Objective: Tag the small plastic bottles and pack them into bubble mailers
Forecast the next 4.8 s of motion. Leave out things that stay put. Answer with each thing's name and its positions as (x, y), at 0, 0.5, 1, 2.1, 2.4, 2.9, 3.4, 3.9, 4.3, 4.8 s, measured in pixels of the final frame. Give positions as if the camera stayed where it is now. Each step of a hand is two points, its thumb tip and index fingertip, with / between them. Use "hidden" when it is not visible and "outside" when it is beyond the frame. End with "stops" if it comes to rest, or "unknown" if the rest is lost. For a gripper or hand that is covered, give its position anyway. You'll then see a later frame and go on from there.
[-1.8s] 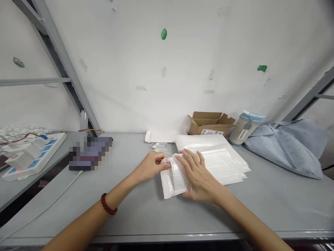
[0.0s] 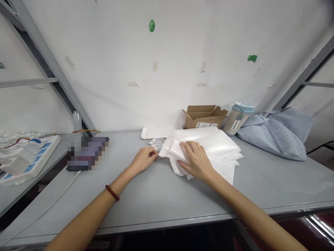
white bubble mailer: (198, 160) (198, 161) (198, 160) (183, 145) (191, 144) (201, 146) (223, 124) (209, 136) stops
white bubble mailer: (158, 132) (158, 132) (158, 132) (158, 132) (158, 132) (158, 132) (158, 132) (164, 132) (161, 132) (164, 128)
small clear plastic bottle: (159, 152) (155, 139) (163, 147) hidden hidden hidden hidden hidden hidden hidden
left hand: (158, 154)/(157, 158) (150, 140)/(151, 140) (163, 148)/(162, 141) (175, 162)/(176, 163) (167, 150)/(169, 164) (173, 160)/(180, 150) (191, 131)/(188, 139) (158, 131)/(159, 133) (148, 137)/(149, 139) (147, 128)/(148, 129)
right hand: (181, 159)/(180, 146) (180, 162)/(179, 147) (182, 161)/(178, 148) (183, 155)/(174, 148) (184, 158)/(174, 150) (186, 158)/(180, 157) (199, 140)/(193, 134) (188, 145)/(189, 137) stops

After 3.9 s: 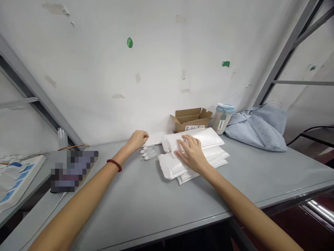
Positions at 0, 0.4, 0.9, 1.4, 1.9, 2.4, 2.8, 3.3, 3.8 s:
white bubble mailer: (154, 139) (151, 139) (154, 135) (156, 136) (171, 145) (185, 166) (188, 163) (191, 162) (193, 166)
small clear plastic bottle: (150, 157) (150, 157) (150, 157) (150, 157) (150, 157) (150, 157) (150, 157) (148, 155) (158, 156)
left hand: (148, 139)/(150, 140) (139, 145)/(141, 147) (137, 137)/(138, 138) (129, 144)/(132, 142) (151, 152)/(149, 142) (161, 167)/(162, 166) (144, 151)/(143, 160) (144, 157)/(144, 160) (154, 157)/(157, 159)
right hand: (177, 150)/(177, 142) (177, 150)/(177, 143) (177, 150)/(177, 142) (176, 152)/(174, 139) (183, 152)/(172, 142) (168, 179)/(161, 152) (172, 166)/(166, 152) (175, 162)/(170, 148) (173, 166)/(168, 151)

